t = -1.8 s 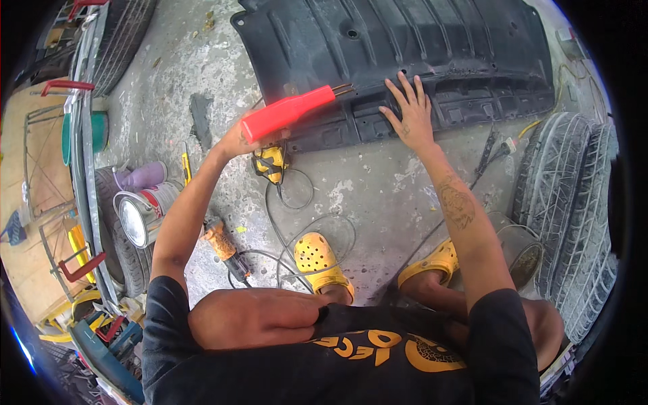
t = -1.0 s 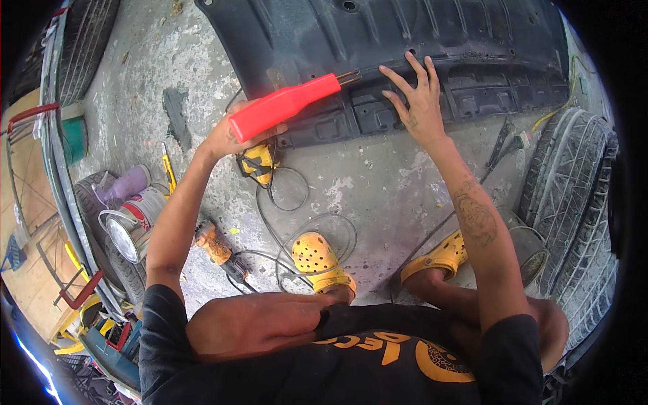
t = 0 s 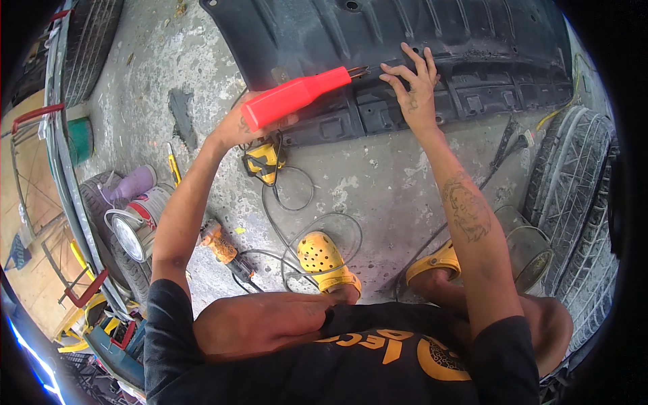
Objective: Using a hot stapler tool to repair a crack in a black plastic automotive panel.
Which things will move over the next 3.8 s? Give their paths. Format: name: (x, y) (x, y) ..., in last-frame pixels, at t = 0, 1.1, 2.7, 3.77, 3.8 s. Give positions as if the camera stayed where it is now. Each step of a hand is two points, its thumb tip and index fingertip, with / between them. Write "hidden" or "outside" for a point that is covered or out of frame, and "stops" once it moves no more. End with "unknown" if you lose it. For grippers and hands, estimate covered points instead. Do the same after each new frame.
red hot stapler gun: (296, 97) (251, 146) (261, 159) stops
left hand: (293, 125)/(296, 105) (255, 177)/(258, 149) (265, 189)/(266, 158) (271, 202)/(270, 172) (272, 199)/(270, 168)
right hand: (383, 76)/(383, 70) (361, 90)/(364, 87) (378, 83)/(382, 81) (377, 71)/(371, 70) (378, 71)/(370, 69)

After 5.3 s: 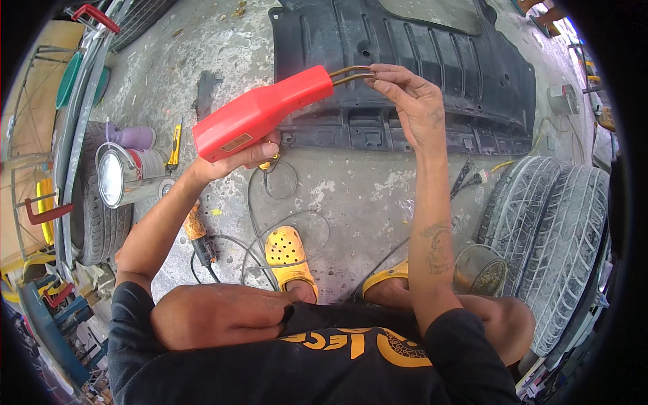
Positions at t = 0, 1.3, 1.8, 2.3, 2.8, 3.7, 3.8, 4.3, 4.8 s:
red hot stapler gun: (262, 112) (251, 118) (249, 125) (248, 129) (238, 126) (232, 116) stops
small metal wire staple: hidden (387, 77) (391, 78) (399, 76) (402, 70) (417, 61) (415, 63) (403, 65) (402, 70)
left hand: (274, 153)/(271, 140) (267, 164)/(264, 153) (268, 168)/(264, 158) (270, 174)/(267, 160) (266, 177)/(261, 161) (259, 175)/(256, 158) (259, 175)/(257, 158) (256, 177)/(256, 162) (255, 169)/(251, 155)
right hand: (380, 85)/(377, 74) (394, 85)/(389, 74) (397, 88)/(393, 76) (402, 87)/(403, 71) (404, 91)/(409, 74) (425, 72)/(416, 58) (425, 71)/(416, 59) (415, 76)/(410, 65) (416, 80)/(416, 71)

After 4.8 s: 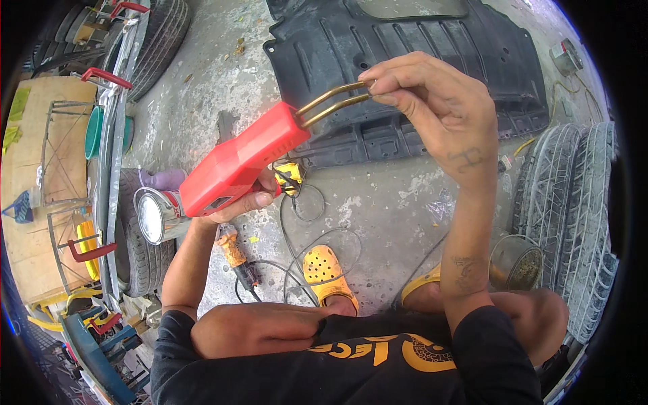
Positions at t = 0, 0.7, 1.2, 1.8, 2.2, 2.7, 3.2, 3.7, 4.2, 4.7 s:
red hot stapler gun: (244, 161) (238, 165) (235, 176) (236, 175) (239, 178) (242, 176) (246, 178) (248, 178) (298, 138) (315, 129)
small metal wire staple: (371, 87) (361, 94) (365, 100) (364, 103) (367, 99) (372, 94) (374, 101) (378, 99) (370, 100) (368, 109)
left hand: (271, 200)/(266, 188) (267, 215)/(267, 201) (271, 213)/(263, 199) (275, 210)/(264, 194) (274, 206)/(269, 188) (278, 205)/(272, 186) (280, 206)/(273, 189) (278, 207)/(279, 157) (302, 165)/(302, 150) (314, 151)/(315, 140)
right hand: (387, 92)/(383, 84) (379, 103)/(370, 95) (383, 109)/(375, 99) (381, 111)/(375, 103) (371, 117)/(371, 87) (373, 111)/(378, 80) (377, 112)/(381, 96) (379, 118)/(386, 89) (394, 121)/(399, 101) (384, 132)/(383, 113)

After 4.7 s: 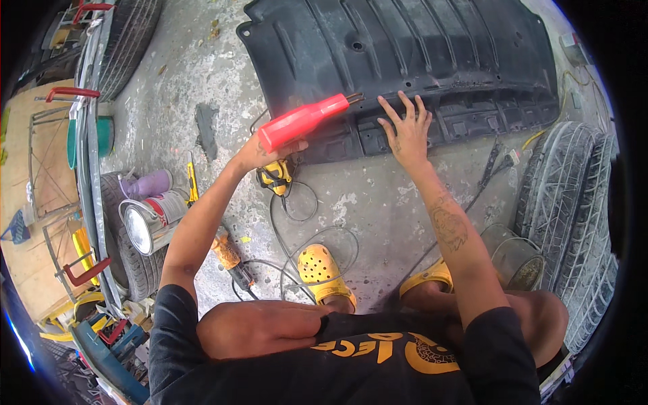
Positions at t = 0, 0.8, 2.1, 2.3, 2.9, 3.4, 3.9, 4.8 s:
red hot stapler gun: (303, 122) (310, 123) (271, 136) (277, 143) (284, 164) (283, 164) (272, 168) (265, 166)
left hand: (302, 147)/(303, 133) (306, 147)/(311, 129) (282, 162)/(276, 154) (288, 172)/(283, 157) (283, 193)/(292, 172) (287, 191)/(291, 172) (282, 192)/(281, 181) (282, 194)/(277, 173)
right hand: (381, 120)/(380, 98) (383, 121)/(379, 100) (426, 122)/(425, 114) (425, 119)/(425, 113) (376, 85)/(369, 82) (377, 89)/(369, 86) (368, 91)/(362, 89) (366, 94)/(359, 91)

